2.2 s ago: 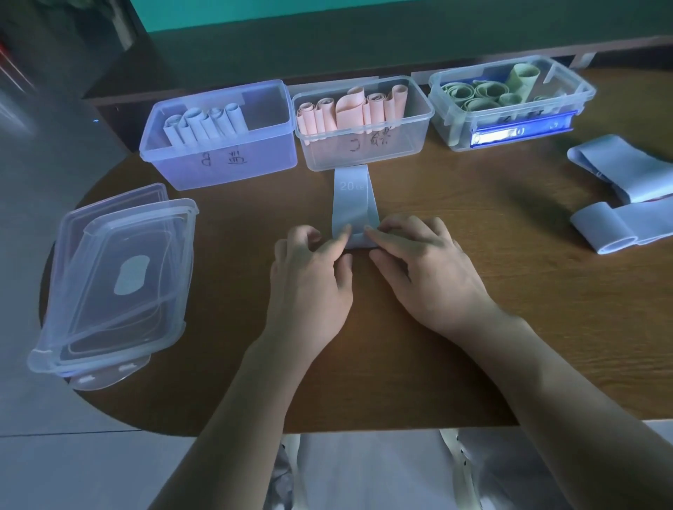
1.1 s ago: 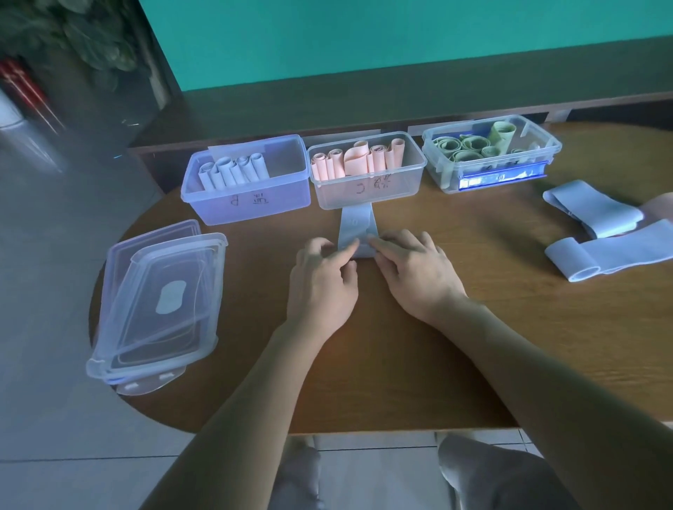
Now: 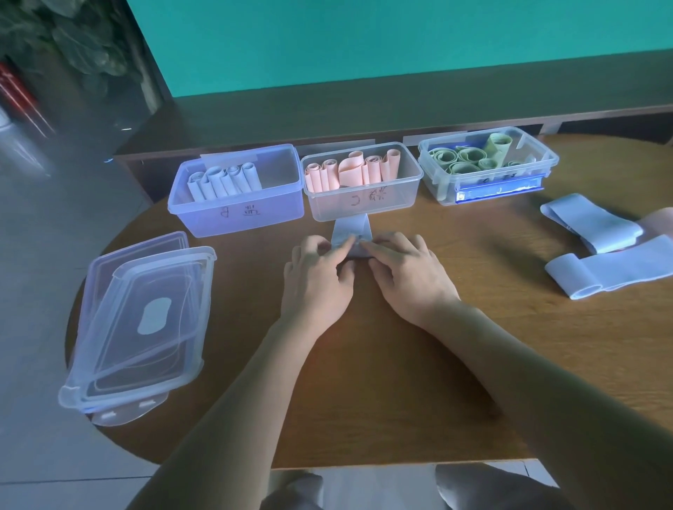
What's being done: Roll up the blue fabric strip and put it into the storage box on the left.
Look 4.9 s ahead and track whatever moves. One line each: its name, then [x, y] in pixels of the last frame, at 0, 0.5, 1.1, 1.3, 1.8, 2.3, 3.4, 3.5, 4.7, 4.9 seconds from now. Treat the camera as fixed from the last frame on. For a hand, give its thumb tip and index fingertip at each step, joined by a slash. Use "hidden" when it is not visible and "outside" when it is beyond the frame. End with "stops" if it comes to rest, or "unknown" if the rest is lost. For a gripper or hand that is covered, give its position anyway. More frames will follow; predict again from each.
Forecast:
light blue fabric strip: [352, 234] [351, 232] [350, 230] [351, 228] [350, 226] [352, 224] [351, 251] [343, 258] [262, 164] [268, 166]
left hand: [348, 259]/[351, 233] [347, 258]/[345, 233] [349, 251]/[344, 225] [351, 246]/[343, 219] [352, 244]/[343, 221] [353, 235]/[345, 211] [346, 257]/[347, 244] [336, 261]/[338, 248] [253, 157]/[263, 155] [263, 164]/[263, 163]
right hand: [377, 260]/[363, 242] [376, 247]/[364, 231] [375, 241]/[364, 228] [371, 236]/[363, 222] [371, 235]/[363, 220] [368, 236]/[366, 219] [369, 248]/[363, 243] [359, 254]/[353, 246] [267, 167]/[268, 168] [268, 169]/[265, 159]

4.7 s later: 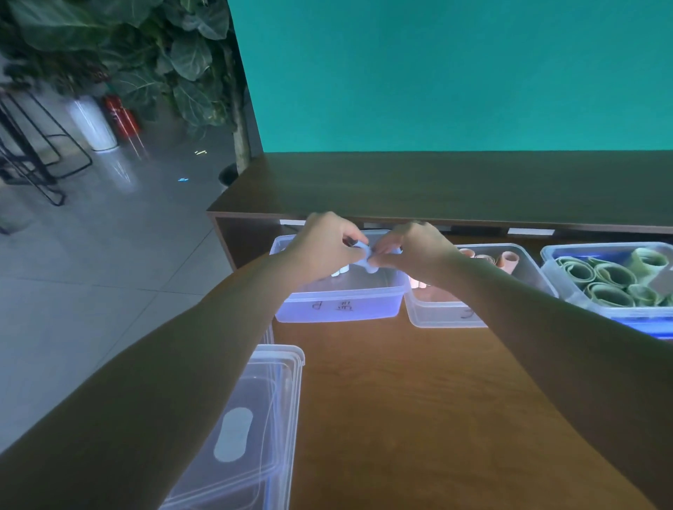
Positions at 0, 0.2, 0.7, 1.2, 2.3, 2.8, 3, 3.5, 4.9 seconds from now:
left hand: [358, 250]/[368, 248] [363, 254]/[363, 254] [366, 250]/[361, 231] [332, 240]/[335, 216] [326, 245]/[326, 222] [338, 247]/[334, 226] [344, 255]/[344, 233] [503, 339]/[501, 305] outside
right hand: [370, 262]/[370, 263] [369, 261]/[367, 249] [372, 258]/[379, 253] [365, 241]/[384, 249] [377, 253]/[388, 237] [391, 245]/[394, 234] [400, 250]/[403, 248] [592, 368]/[582, 371] outside

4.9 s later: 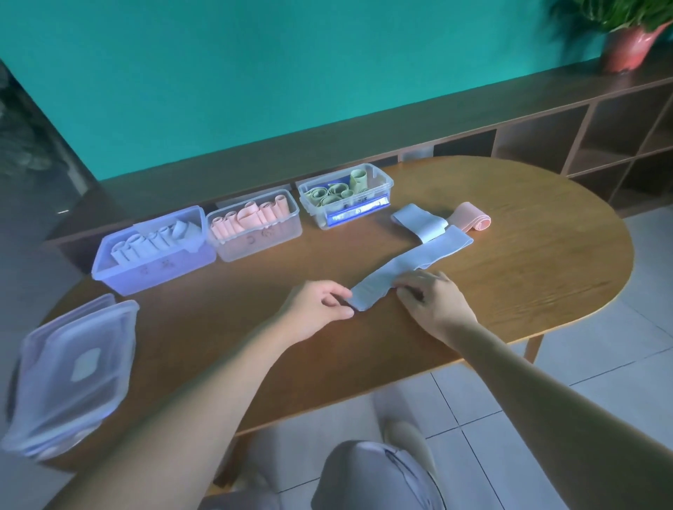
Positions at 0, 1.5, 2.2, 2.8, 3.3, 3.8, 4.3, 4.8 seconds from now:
light blue fabric strip: [410, 263] [245, 322] [254, 313] [257, 309] [250, 322] stops
left hand: [353, 309]/[352, 297] [216, 377]/[211, 377] [236, 382]/[243, 378] [263, 376]/[257, 358] [279, 377]/[275, 374] [274, 380]/[271, 380] [272, 373]/[265, 377] [265, 374]/[270, 378]
right hand: [404, 287]/[392, 285] [287, 274]/[307, 257] [287, 250]/[291, 245] [279, 285]/[295, 266] [279, 361]/[285, 350] [293, 381]/[296, 376] [291, 375]/[297, 373] [285, 373]/[279, 376]

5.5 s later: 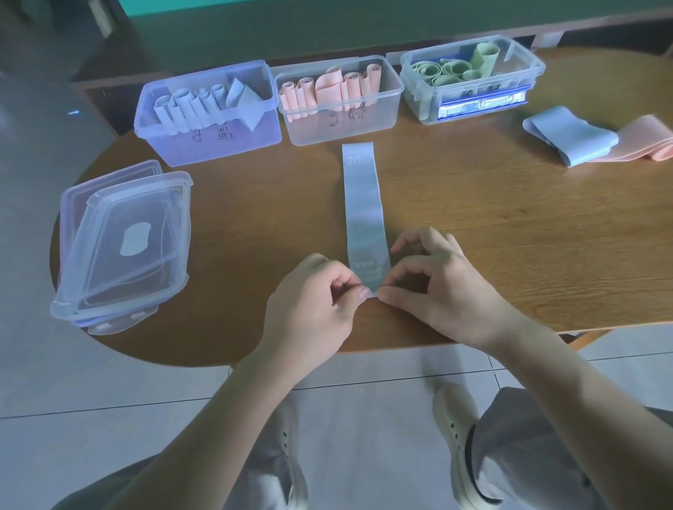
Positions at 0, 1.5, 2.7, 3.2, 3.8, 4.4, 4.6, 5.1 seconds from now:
light blue fabric strip: [364, 218] [365, 210] [362, 202] [360, 198] [358, 194] [357, 190] [357, 189] [357, 185]
left hand: [362, 286]/[356, 292] [363, 272]/[366, 280] [358, 261]/[358, 260] [362, 253]/[357, 253] [358, 244]/[359, 240] [358, 239]/[353, 228] [355, 229]/[351, 220] [359, 231]/[358, 214]
right hand: [379, 297]/[384, 293] [376, 276]/[381, 272] [382, 260]/[383, 256] [382, 249]/[382, 243] [383, 235]/[380, 232] [377, 226]/[373, 218] [377, 237]/[378, 221] [377, 220]/[373, 210]

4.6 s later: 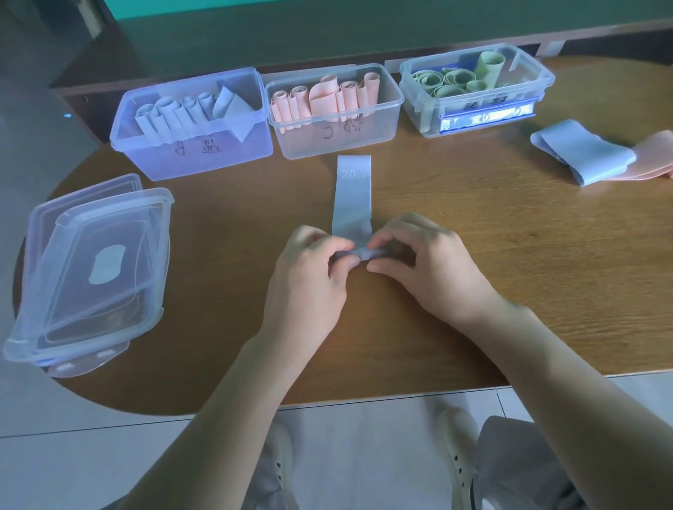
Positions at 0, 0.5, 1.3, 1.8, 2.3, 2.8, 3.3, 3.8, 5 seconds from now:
light blue fabric strip: [353, 210] [353, 205] [353, 242] [352, 239] [351, 234] [350, 231] [350, 229] [356, 223] [360, 247]
left hand: [351, 255]/[346, 244] [355, 256]/[354, 237] [356, 288]/[354, 282] [354, 283]/[350, 278] [356, 274]/[349, 270] [349, 266]/[343, 251] [347, 266]/[341, 256] [352, 257]/[342, 240] [343, 271]/[337, 253]
right hand: [375, 263]/[376, 246] [375, 244]/[370, 232] [385, 281]/[376, 268] [381, 273]/[376, 270] [370, 273]/[370, 264] [372, 272]/[367, 252] [369, 265]/[370, 248] [366, 248]/[367, 233] [367, 272]/[377, 236]

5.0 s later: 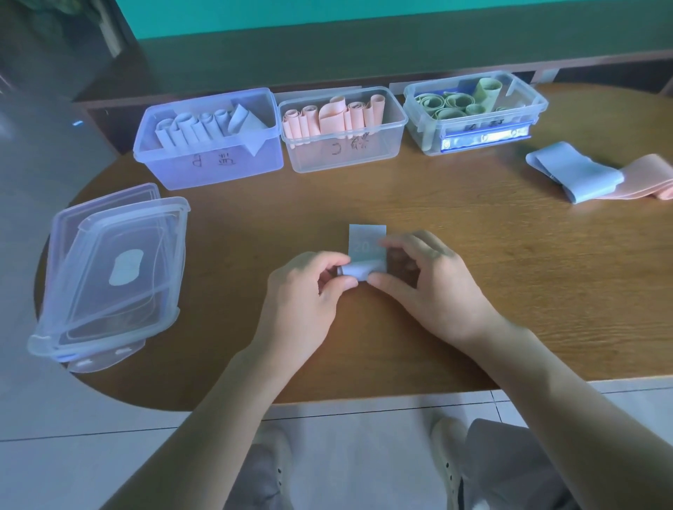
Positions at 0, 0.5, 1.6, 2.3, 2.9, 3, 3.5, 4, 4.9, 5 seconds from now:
light blue fabric strip: [365, 256] [364, 260] [365, 240] [366, 218] [353, 203] [342, 194] [189, 107] [153, 133] [155, 127] [167, 115]
left hand: [348, 277]/[343, 261] [352, 287]/[348, 268] [355, 247]/[354, 232] [358, 221]/[354, 214] [348, 213]/[347, 193] [338, 207]/[339, 189] [184, 125]/[175, 108] [125, 131]/[138, 133] [128, 128]/[139, 125] [130, 116]/[140, 109]
right hand: [371, 279]/[381, 246] [372, 296]/[376, 249] [374, 252]/[372, 236] [373, 235]/[373, 207] [364, 202]/[365, 194] [355, 197]/[355, 186] [202, 107]/[206, 95] [169, 136]/[171, 132] [179, 126]/[169, 124] [188, 114]/[178, 112]

